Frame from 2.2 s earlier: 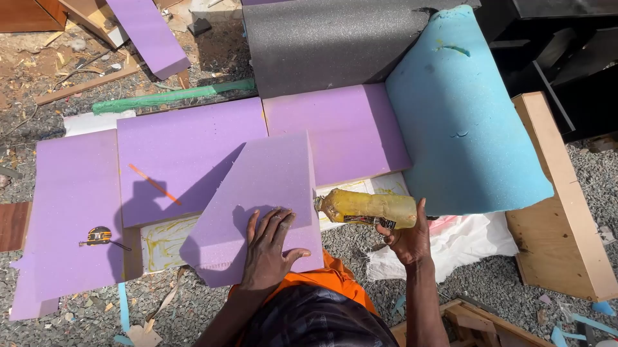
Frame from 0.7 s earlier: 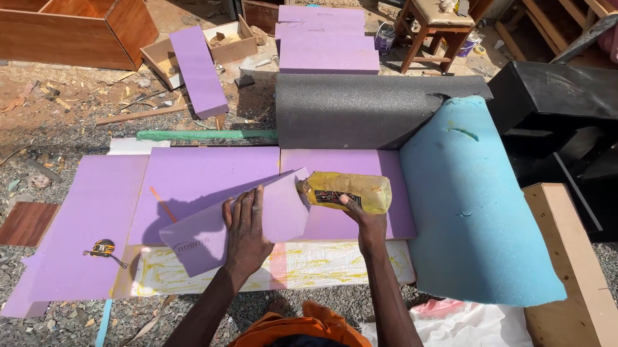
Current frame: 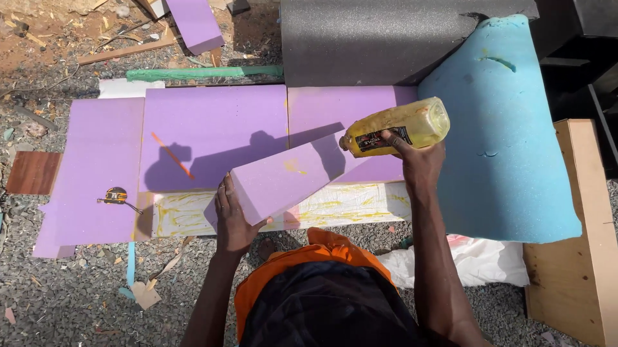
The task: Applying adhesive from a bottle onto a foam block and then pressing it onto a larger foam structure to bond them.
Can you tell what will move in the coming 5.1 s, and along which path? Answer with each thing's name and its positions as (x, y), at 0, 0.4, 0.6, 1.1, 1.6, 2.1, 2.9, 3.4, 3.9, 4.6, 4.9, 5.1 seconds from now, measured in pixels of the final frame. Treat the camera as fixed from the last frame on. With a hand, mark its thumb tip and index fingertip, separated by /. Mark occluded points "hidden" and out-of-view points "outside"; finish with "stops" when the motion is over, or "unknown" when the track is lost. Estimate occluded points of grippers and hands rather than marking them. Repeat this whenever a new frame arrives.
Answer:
purple foam block: (290, 177) (273, 184) (273, 189) (272, 194) (283, 189) (305, 182) (313, 193) (317, 196) (317, 185) (317, 185) (312, 187) (311, 185)
plastic bottle of yellow adhesive: (396, 129) (341, 139) (324, 149) (324, 145) (321, 172) (383, 161) (397, 146) (401, 132) (428, 140) (427, 121) (414, 109) (412, 107)
left hand: (272, 221)/(228, 176) (269, 223)/(225, 176) (269, 226)/(233, 180) (278, 224)/(243, 177) (282, 223)/(242, 178) (284, 229)/(243, 184) (273, 242)/(242, 209) (278, 240)/(250, 212) (270, 240)/(250, 225) (268, 244)/(257, 226) (266, 244)/(245, 215) (271, 245)/(246, 218)
right hand: (382, 132)/(409, 120) (326, 142)/(353, 133) (317, 149)/(337, 140) (316, 149)/(336, 130) (310, 182)/(330, 153) (381, 164)/(398, 156) (401, 142)/(410, 136) (404, 128)/(418, 125) (429, 135)/(441, 134) (428, 114)/(441, 119) (418, 102)/(430, 102) (415, 103)/(424, 102)

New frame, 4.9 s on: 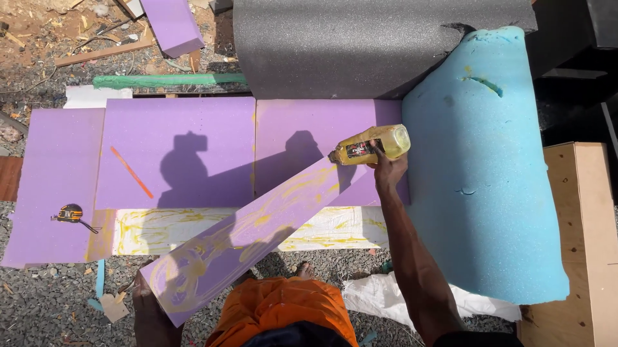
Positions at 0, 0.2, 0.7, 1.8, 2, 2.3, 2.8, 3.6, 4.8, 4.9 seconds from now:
purple foam block: (246, 234) (243, 233) (241, 228) (235, 227) (234, 227) (230, 235) (183, 237) (189, 230) (191, 237) (189, 224)
plastic bottle of yellow adhesive: (371, 147) (365, 146) (349, 185) (389, 159) (324, 177) (306, 179) (256, 227) (265, 231) (288, 257) (283, 257)
left hand: (182, 303)/(150, 276) (184, 307)/(151, 279) (179, 284)/(133, 256) unknown
right hand: (372, 141)/(391, 139) (366, 143)/(380, 140) (340, 179)/(363, 174) (384, 153)/(401, 162) (326, 171)/(342, 175) (304, 174)/(329, 169) (256, 228)/(284, 203) (265, 239)/(299, 221) (292, 260)/(310, 257) (294, 270)/(309, 266)

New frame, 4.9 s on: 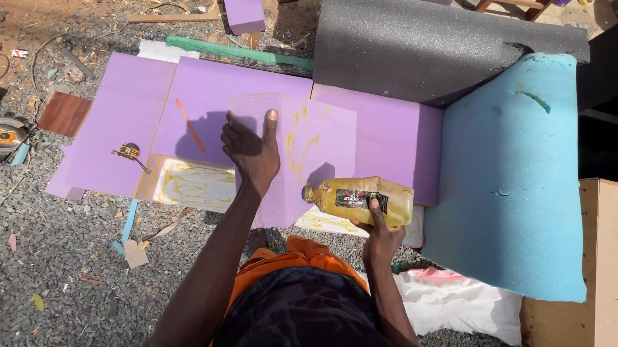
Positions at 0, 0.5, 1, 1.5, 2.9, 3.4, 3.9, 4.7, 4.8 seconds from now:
purple foam block: (292, 154) (287, 158) (283, 177) (277, 182) hidden hidden (255, 127) (283, 124) (288, 132)
plastic bottle of yellow adhesive: (359, 200) (352, 181) (357, 179) (356, 159) (360, 144) (339, 128) (317, 129) (371, 197) (382, 197)
left hand: (271, 120)/(231, 122) (268, 121)/(228, 124) (255, 144)/(217, 145) (240, 168)/(206, 166) unknown
right hand: (370, 210)/(380, 212) (368, 196)/(382, 194) (366, 179)/(382, 182) (363, 154)/(378, 158) (366, 138)/(374, 149) (345, 118)/(355, 129) (324, 122)/(333, 127) (388, 184)/(377, 186) (396, 183)/(391, 191)

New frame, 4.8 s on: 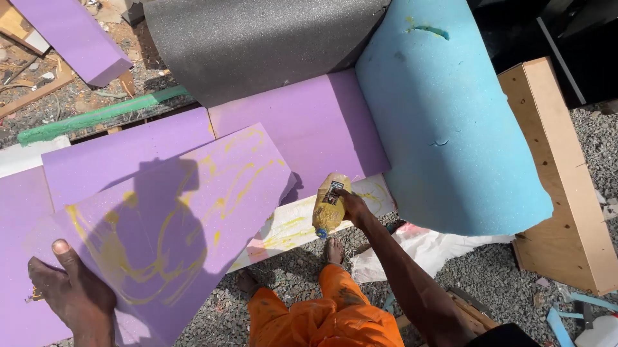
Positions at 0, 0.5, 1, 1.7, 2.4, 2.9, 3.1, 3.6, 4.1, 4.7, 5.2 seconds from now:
purple foam block: (174, 227) (216, 245) (344, 200) (412, 278) (304, 252) (322, 226) (323, 226) (326, 219) (346, 210) (340, 212) (337, 214)
plastic bottle of yellow adhesive: (330, 204) (349, 140) stops
left hand: (53, 245)/(35, 262) (146, 267)/(101, 295) (344, 165)/(264, 183) (248, 249)/(248, 253) (246, 266)/(233, 282) (274, 245)/(256, 255) (274, 243)/(252, 254) (273, 243)/(251, 254) (369, 231)/(364, 217) (389, 217)/(392, 185) (391, 216)/(395, 183)
right hand: (335, 189)/(335, 196) (328, 153)/(333, 156) (342, 243)/(364, 216) (513, 307)/(549, 342) (391, 221)/(394, 224) (392, 202)/(404, 206) (392, 206)/(410, 201) (389, 212)/(401, 202) (384, 234)/(380, 241) (380, 227)/(373, 241) (368, 228)/(362, 245)

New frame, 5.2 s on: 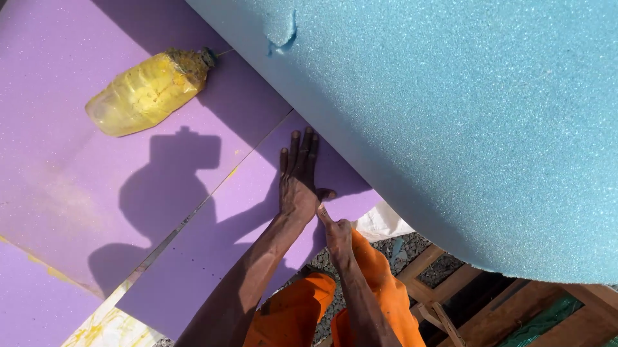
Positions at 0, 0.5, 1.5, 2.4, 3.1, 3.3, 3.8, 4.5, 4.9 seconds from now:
purple foam block: (246, 229) (249, 232) (246, 227) (240, 239) (227, 239) (219, 239) (219, 241) (244, 230) (169, 307)
left hand: (335, 197)/(317, 136) (337, 205)/(310, 148) (341, 200)/(317, 154) (321, 182)/(317, 171) (319, 202)/(296, 150) (314, 208)/(294, 155) (330, 203)/(306, 141) (262, 302)/(274, 301) (181, 336)/(212, 318)
right hand: (318, 210)/(322, 233) (342, 213)/(351, 218) (346, 215)/(360, 217) (313, 142)/(313, 149) (294, 137)/(284, 128) (289, 147)/(280, 126) (296, 138)/(288, 114) (245, 285)/(244, 272) (139, 327)/(158, 327)

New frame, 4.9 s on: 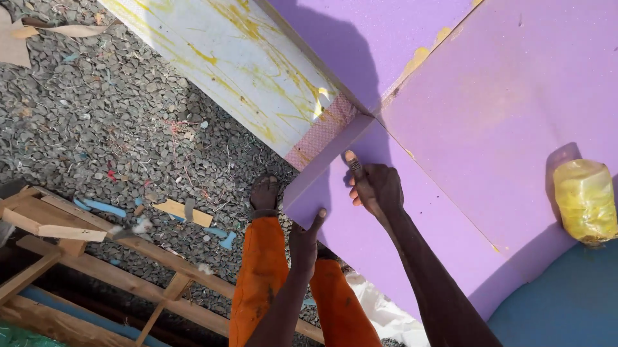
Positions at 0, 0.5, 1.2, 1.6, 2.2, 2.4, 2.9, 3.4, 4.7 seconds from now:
purple foam block: (406, 222) (374, 208) (374, 212) (384, 213) (430, 224) (426, 222) (434, 223) (436, 221) (435, 238)
left hand: (330, 207)/(314, 212) (320, 200)/(318, 217) (321, 195)/(315, 217) (326, 187)/(320, 206) (396, 173)/(407, 157) (392, 172)/(397, 158) (394, 168)/(394, 154) (391, 167)/(402, 135) (440, 246)/(460, 225)
right hand: (350, 165)/(350, 187) (339, 148)/(339, 173) (342, 144)/(343, 166) (345, 147)/(350, 167) (401, 193)/(409, 170) (393, 193)/(401, 170) (399, 184)/(403, 160) (384, 190)/(398, 157) (461, 263)/(481, 243)

